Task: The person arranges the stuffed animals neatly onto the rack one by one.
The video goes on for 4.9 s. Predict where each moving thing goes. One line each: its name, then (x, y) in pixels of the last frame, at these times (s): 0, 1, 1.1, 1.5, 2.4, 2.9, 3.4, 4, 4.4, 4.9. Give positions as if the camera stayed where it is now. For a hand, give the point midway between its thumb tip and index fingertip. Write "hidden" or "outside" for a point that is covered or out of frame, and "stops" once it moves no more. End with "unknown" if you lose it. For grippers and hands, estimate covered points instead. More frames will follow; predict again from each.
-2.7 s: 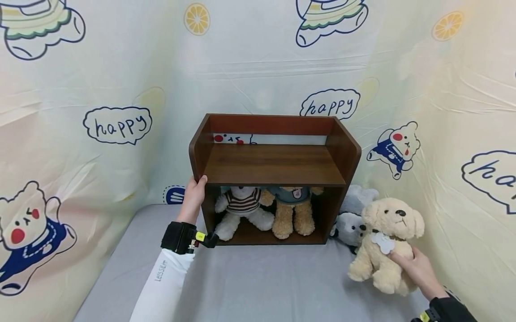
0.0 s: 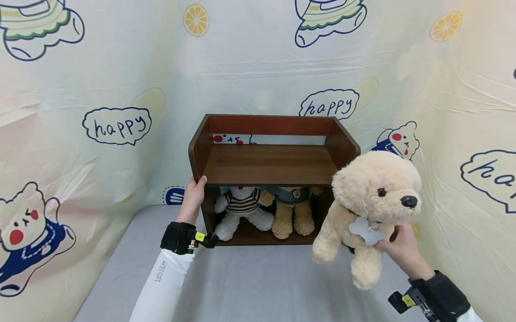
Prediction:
beige plush puppy: (368, 213) (363, 188) (362, 185) (357, 175) (344, 146) (332, 137) (324, 138) (323, 140) (321, 139) (316, 139)

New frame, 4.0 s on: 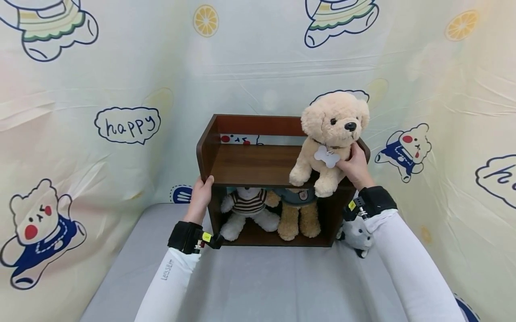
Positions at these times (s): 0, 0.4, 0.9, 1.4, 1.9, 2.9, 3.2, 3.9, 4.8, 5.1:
beige plush puppy: (331, 141) (329, 140) (325, 141) (324, 139) (323, 135) (323, 132) stops
right hand: (328, 148) (327, 146) (317, 149) (319, 147) (320, 146) (321, 147) (321, 151) (321, 165) (310, 190) (311, 203)

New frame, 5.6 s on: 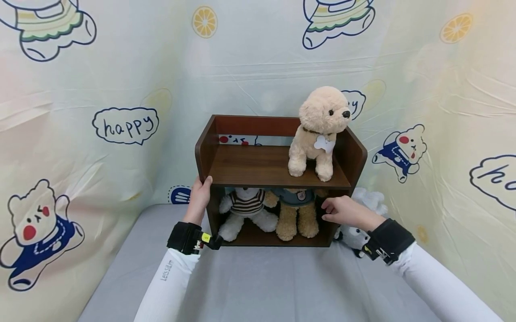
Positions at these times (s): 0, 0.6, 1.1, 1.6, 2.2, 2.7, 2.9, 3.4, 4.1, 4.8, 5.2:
right hand: (316, 215) (329, 227) (337, 231) (343, 230) (351, 226) (353, 226) (355, 226) (359, 224) (355, 228) (348, 226) (347, 229)

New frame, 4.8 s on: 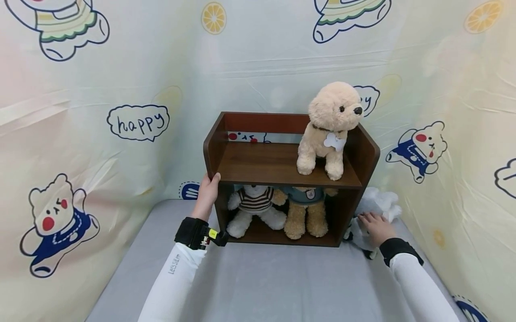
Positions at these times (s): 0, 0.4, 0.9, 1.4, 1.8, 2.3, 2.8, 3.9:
gray plush husky: (371, 219) (372, 219) (373, 218) (376, 220) (379, 218) (383, 216) (386, 221) (393, 235)
right hand: (358, 227) (357, 229) (358, 231) (358, 235) (363, 230) (375, 224) (387, 225) (408, 235)

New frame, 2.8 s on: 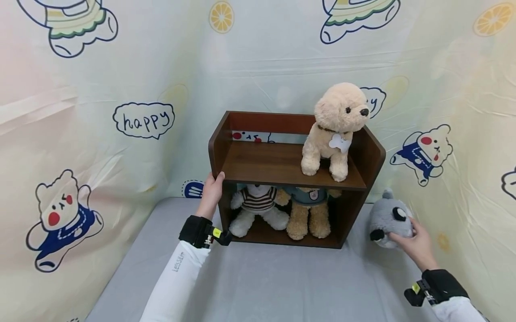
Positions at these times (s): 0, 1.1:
gray plush husky: (390, 223) (397, 237)
right hand: (391, 227) (412, 237)

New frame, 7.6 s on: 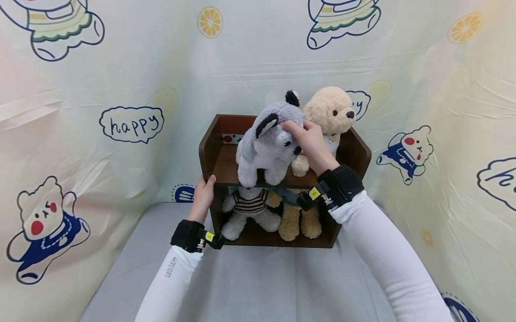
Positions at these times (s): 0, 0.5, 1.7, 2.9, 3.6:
gray plush husky: (269, 143) (270, 142) (259, 136) (254, 134) (254, 134)
right hand: (277, 122) (276, 114) (261, 139) (268, 148) unknown

